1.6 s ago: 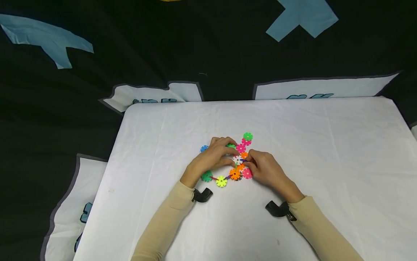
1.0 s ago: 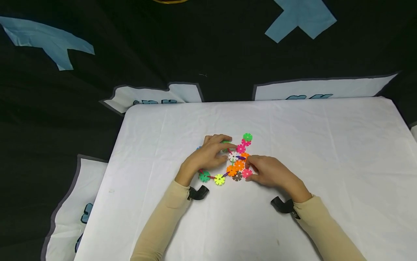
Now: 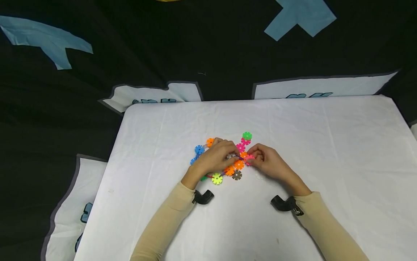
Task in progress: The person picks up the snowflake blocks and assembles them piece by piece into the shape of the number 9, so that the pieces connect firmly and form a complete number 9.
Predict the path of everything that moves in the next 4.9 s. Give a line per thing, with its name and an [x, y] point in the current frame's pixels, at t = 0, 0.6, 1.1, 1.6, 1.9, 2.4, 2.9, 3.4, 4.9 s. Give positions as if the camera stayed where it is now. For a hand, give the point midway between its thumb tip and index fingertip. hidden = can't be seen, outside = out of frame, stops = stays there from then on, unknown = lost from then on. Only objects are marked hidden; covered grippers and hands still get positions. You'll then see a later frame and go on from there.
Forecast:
ring of multicolored snowflake blocks: [214, 161] [212, 159] [212, 158] [213, 158] [208, 158] [207, 158] [207, 158] [206, 157] [202, 157]
light pink snowflake block: [249, 159] [246, 158] [245, 156] [245, 156] [240, 155] [239, 156] [239, 155] [238, 156] [230, 152]
white snowflake block: hidden hidden hidden hidden [257, 165] [258, 166] [248, 157] [247, 158] [238, 152]
right hand: [242, 158] [239, 157] [238, 156] [238, 156] [246, 163] [251, 169] [244, 159] stops

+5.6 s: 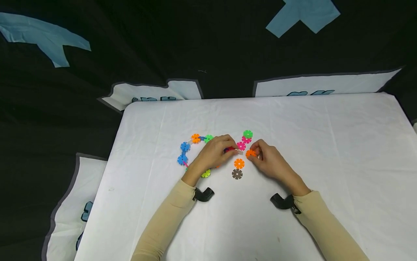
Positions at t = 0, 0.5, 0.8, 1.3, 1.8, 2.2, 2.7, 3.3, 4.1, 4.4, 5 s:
ring of multicolored snowflake blocks: [202, 156] [202, 156] [202, 155] [201, 155] [200, 155] [196, 154] [192, 154] stops
light pink snowflake block: [230, 149] [229, 148] [229, 149] [230, 149] [229, 148] [224, 147] [221, 150] stops
white snowflake block: [238, 152] [237, 151] [237, 151] [237, 150] [236, 150] [232, 149] [227, 150] [228, 150] [227, 150] [227, 148] [225, 147]
orange snowflake block: [251, 154] [245, 154] [243, 154] [244, 154] [243, 155] [238, 152] [234, 151] [234, 151] [234, 150] [233, 149] [231, 148]
orange snowflake block: [239, 164] [239, 164] [239, 164] [239, 164] [239, 164] [239, 164] [239, 162] [243, 160] [242, 154] [239, 153] [238, 152]
right hand: [245, 153] [240, 153] [238, 153] [240, 152] [240, 154] [241, 162] [235, 164] [239, 161] [237, 158] [235, 158] [233, 168]

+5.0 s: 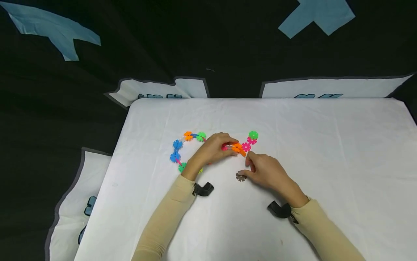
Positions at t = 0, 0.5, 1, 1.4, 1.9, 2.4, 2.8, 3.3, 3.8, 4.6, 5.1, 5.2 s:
brown snowflake block: [241, 176] [249, 175] [252, 169] [249, 160] [245, 158] [246, 158] [248, 159] [245, 159] stops
right hand: [238, 169] [241, 171] [246, 170] [244, 158] [243, 157] [240, 159] [244, 159] [241, 157] [242, 155] [241, 156] [249, 145] [247, 147]

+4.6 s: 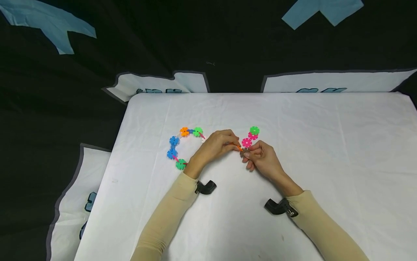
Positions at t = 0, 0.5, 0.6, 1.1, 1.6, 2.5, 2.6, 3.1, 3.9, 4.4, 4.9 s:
green snowflake block: [255, 130] [255, 130] [255, 130] [255, 130] [255, 139] [255, 155] [252, 157] [250, 156] stops
left hand: [234, 147] [235, 147] [235, 147] [234, 147] [234, 145] [240, 153] [239, 154] [238, 154] [239, 154] [239, 154] [237, 151]
right hand: [241, 152] [249, 142] [247, 144] [239, 154] unknown

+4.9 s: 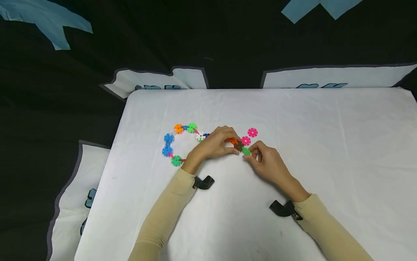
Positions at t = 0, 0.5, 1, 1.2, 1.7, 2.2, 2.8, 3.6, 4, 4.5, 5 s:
hot pink snowflake block: [253, 132] [253, 134] [258, 151] [255, 158] [251, 158] [251, 158] [252, 156] [249, 156] stops
right hand: [243, 153] [248, 135] [254, 148] [250, 155] [247, 154] [248, 155] [248, 153] [245, 154] [244, 154] [243, 138] [241, 141]

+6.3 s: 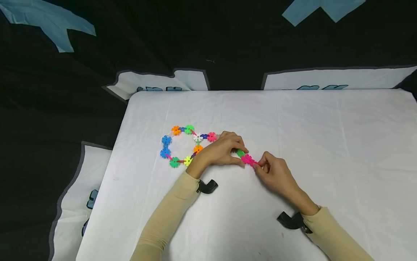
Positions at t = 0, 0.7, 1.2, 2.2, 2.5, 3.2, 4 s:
ring of multicolored snowflake blocks: [183, 146] [182, 146] [189, 146] [204, 137] [205, 136] [206, 136] [223, 133]
light pink snowflake block: [212, 136] [211, 137] [210, 137] [232, 140] [232, 139] [234, 141] [246, 148]
white snowflake block: [218, 136] [218, 136] [217, 137] [238, 143] [239, 143] [240, 145] [251, 153]
orange snowflake block: hidden hidden [225, 137] [244, 147] [245, 147] [246, 148] [255, 160]
orange snowflake block: hidden hidden [229, 142] [246, 153] [246, 153] [248, 155] [254, 167]
brown snowflake block: [235, 150] [234, 150] [233, 147] [247, 161] [248, 161] [249, 162] [253, 175]
green snowflake block: [240, 154] [239, 153] [238, 153] [250, 169] [250, 169] [250, 172] [253, 184]
hot pink snowflake block: [246, 159] [245, 159] [243, 160] [251, 178] [251, 178] [251, 180] [251, 194]
hot pink snowflake block: [253, 162] [251, 165] [248, 166] [252, 188] [252, 188] [252, 190] [250, 204]
left hand: [241, 160] [240, 161] [199, 127] [189, 125] [190, 126] [185, 128] [202, 129]
right hand: [253, 167] [247, 168] [241, 166] [246, 158] [245, 157] [245, 158] [247, 164]

